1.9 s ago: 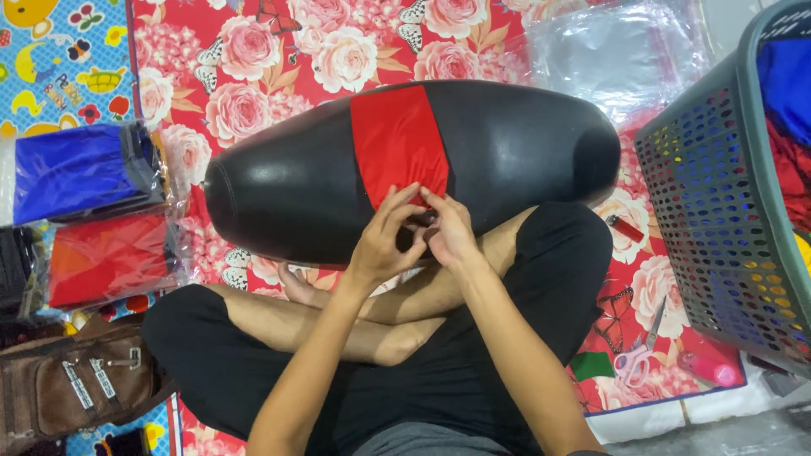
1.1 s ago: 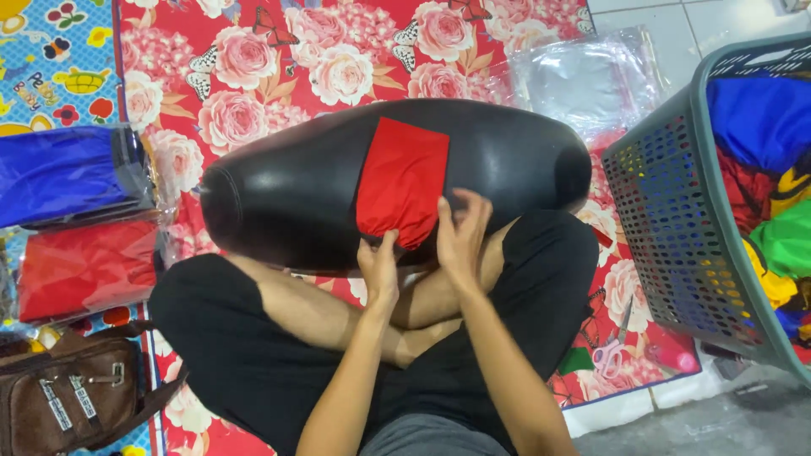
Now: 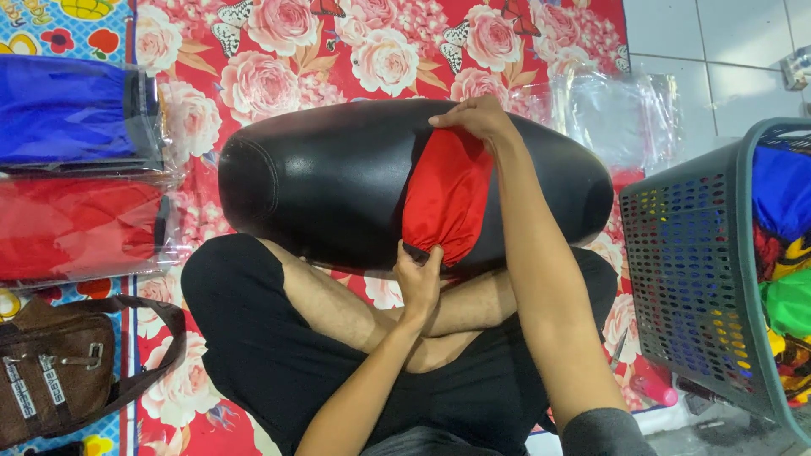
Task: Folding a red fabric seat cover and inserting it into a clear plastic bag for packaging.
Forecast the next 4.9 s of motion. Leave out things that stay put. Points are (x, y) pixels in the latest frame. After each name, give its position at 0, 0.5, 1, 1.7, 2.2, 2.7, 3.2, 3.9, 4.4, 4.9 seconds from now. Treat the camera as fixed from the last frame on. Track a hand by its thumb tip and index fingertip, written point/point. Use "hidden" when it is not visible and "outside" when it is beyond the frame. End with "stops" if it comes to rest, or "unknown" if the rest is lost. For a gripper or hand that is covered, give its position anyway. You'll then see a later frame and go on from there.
left hand: (439, 249)/(428, 242) (436, 247)/(421, 237) (434, 244)/(418, 238) (429, 233)/(426, 231) (429, 233)/(427, 239) (428, 234)/(429, 241) (431, 235)/(426, 243) (430, 234)/(427, 242) (426, 237)/(423, 244) (425, 239)/(423, 246)
right hand: (435, 126)/(448, 116) (448, 114)/(456, 116) (467, 121)/(483, 144) (421, 228)/(396, 204) (430, 194)/(414, 165) (460, 144)/(453, 114) (433, 129)/(441, 125) (436, 126)/(438, 121) (441, 128)/(442, 115) (448, 117)/(452, 110)

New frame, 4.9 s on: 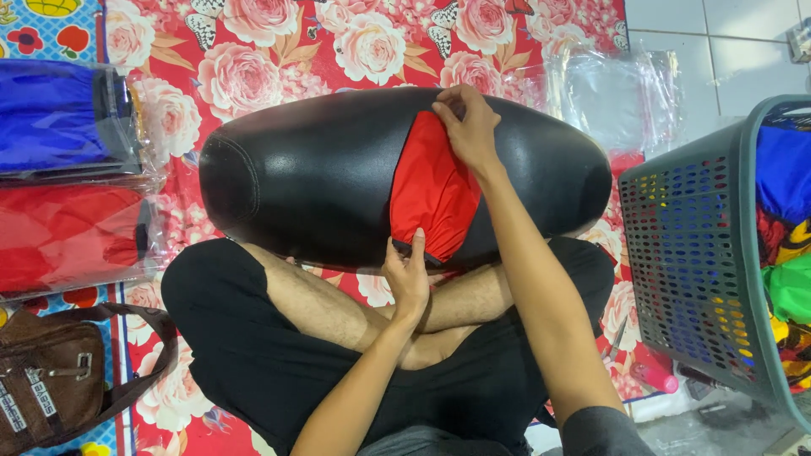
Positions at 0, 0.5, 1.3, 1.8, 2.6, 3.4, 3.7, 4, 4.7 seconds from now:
red fabric seat cover: (435, 185) (436, 189) (443, 184) (463, 152) stops
clear plastic bag: hidden hidden hidden hidden hidden (614, 92) (611, 95) (615, 93) (506, 147)
left hand: (415, 235)/(414, 242) (421, 232)/(416, 240) (435, 232)/(424, 234) (494, 205)/(466, 197) (435, 272)/(428, 285) (437, 259)/(429, 281) (434, 257)/(427, 279) (437, 257)/(428, 279) (381, 224)/(386, 201)
right hand: (435, 107)/(438, 99) (406, 169)/(395, 137) (548, 137)/(540, 119) (603, 176)/(594, 169) (568, 127)/(575, 118) (565, 104)/(586, 90) (579, 110)/(576, 110) (601, 88)/(604, 85) (438, 178)/(444, 150)

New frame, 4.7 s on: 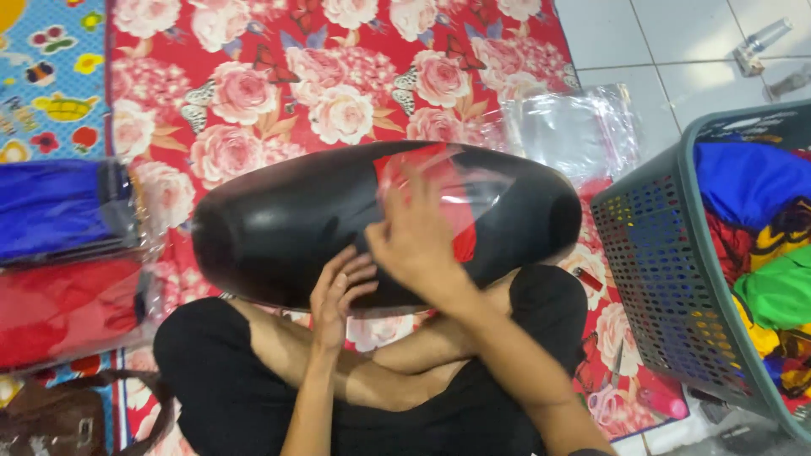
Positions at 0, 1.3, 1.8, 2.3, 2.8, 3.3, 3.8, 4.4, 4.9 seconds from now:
clear plastic bag: (437, 193) (330, 225) (320, 227) (317, 226) (326, 217) (324, 233) (319, 229) (318, 222) (318, 222)
left hand: (343, 272)/(353, 249) (269, 232)/(253, 212) (256, 213)/(235, 198) (254, 213)/(235, 200) (243, 222)/(227, 206) (248, 212)/(231, 228) (216, 208)/(230, 193) (260, 213)/(249, 208) (426, 278)/(450, 249)
right hand: (386, 225)/(388, 200) (389, 286)/(391, 276) (373, 283)/(370, 277) (369, 284)/(382, 278) (366, 256)/(372, 251) (367, 285)/(341, 285) (370, 258)/(351, 254) (467, 264)/(484, 252) (470, 266)/(463, 258)

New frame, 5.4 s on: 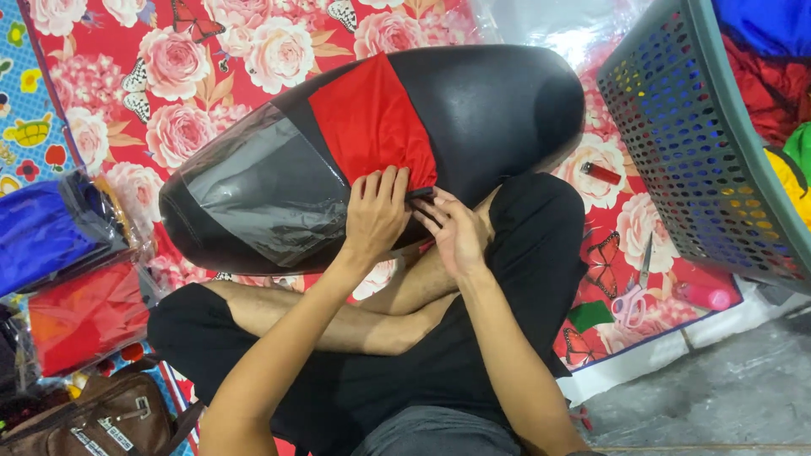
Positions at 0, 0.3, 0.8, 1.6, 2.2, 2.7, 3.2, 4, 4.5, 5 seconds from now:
red fabric seat cover: (375, 125) (377, 123) (426, 158) (431, 243) (432, 298) (457, 249) (458, 249) (447, 256) (415, 272) (389, 257)
clear plastic bag: (264, 187) (264, 187) (264, 187) (264, 187) (264, 187) (266, 183) (265, 182) (259, 174) (276, 170) (280, 171)
left hand: (398, 197)/(405, 168) (397, 182)/(403, 161) (462, 229)/(476, 196) (369, 232)/(379, 235) (366, 279)/(381, 264) (317, 254)/(305, 226) (312, 247)/(309, 229) (277, 209)/(282, 197) (305, 207)/(304, 191) (301, 209)/(303, 194)
right hand: (436, 200)/(427, 188) (445, 198)/(436, 182) (461, 189)/(450, 187) (481, 253)/(478, 227) (490, 293)/(479, 275) (509, 285)/(507, 257) (509, 287)/(510, 259) (493, 282)/(489, 267) (467, 286)/(463, 269) (434, 266)/(435, 250)

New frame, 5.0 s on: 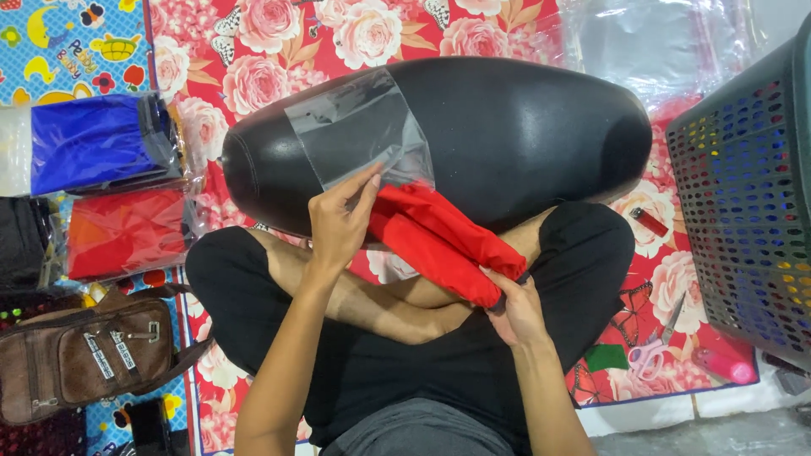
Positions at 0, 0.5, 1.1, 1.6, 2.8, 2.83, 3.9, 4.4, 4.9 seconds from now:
red fabric seat cover: (444, 243) (445, 242) (436, 239) (433, 224) (422, 209) (422, 207) (400, 172) (419, 149) (414, 163)
clear plastic bag: (361, 137) (359, 137) (359, 143) (368, 141) (367, 151) (366, 151) (370, 152) (395, 144) (393, 148)
left hand: (377, 176)/(383, 162) (393, 186)/(396, 174) (408, 185)/(402, 180) (402, 216)/(405, 212) (413, 220)/(411, 219) (414, 220)/(412, 219) (416, 215)/(417, 213) (448, 224)/(448, 221) (440, 217)/(441, 215)
right hand: (479, 265)/(483, 250) (470, 263)/(475, 242) (455, 267)/(462, 242) (457, 257)/(464, 233) (445, 237)/(445, 220) (445, 235)/(445, 219) (429, 201)/(433, 192) (466, 211)/(458, 206) (448, 199)/(451, 201)

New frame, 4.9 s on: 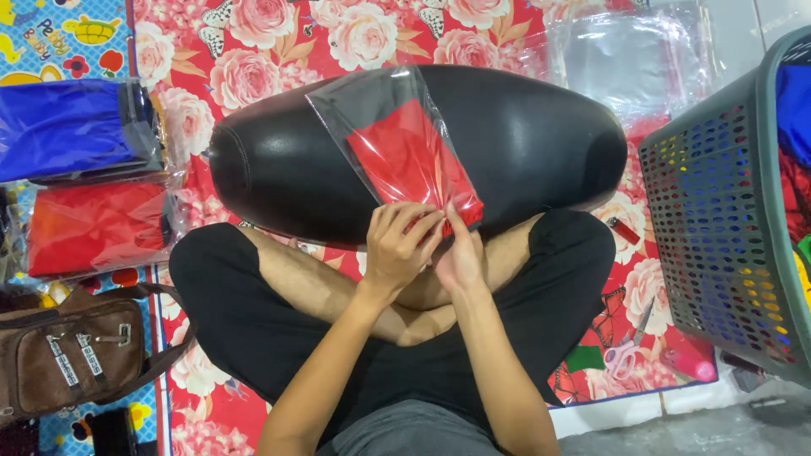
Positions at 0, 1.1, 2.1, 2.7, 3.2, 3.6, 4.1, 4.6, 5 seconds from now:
red fabric seat cover: (413, 165) (382, 138) (386, 147) (390, 146) (389, 146) (393, 148) (389, 142) (390, 140) (386, 135)
left hand: (439, 218)/(441, 216) (423, 229)/(423, 224) (383, 223)/(378, 224) (375, 231)/(374, 228) (381, 232)/(375, 223) (384, 250)/(380, 248) (441, 192)/(457, 159) (437, 209)/(450, 175) (433, 209)/(437, 184)
right hand: (444, 201)/(447, 203) (399, 171)/(429, 189) (416, 202)/(425, 189) (422, 200)/(440, 181) (422, 206)/(433, 202) (482, 244)/(489, 229) (464, 179)/(465, 164) (475, 175)/(476, 167) (409, 165)/(396, 154)

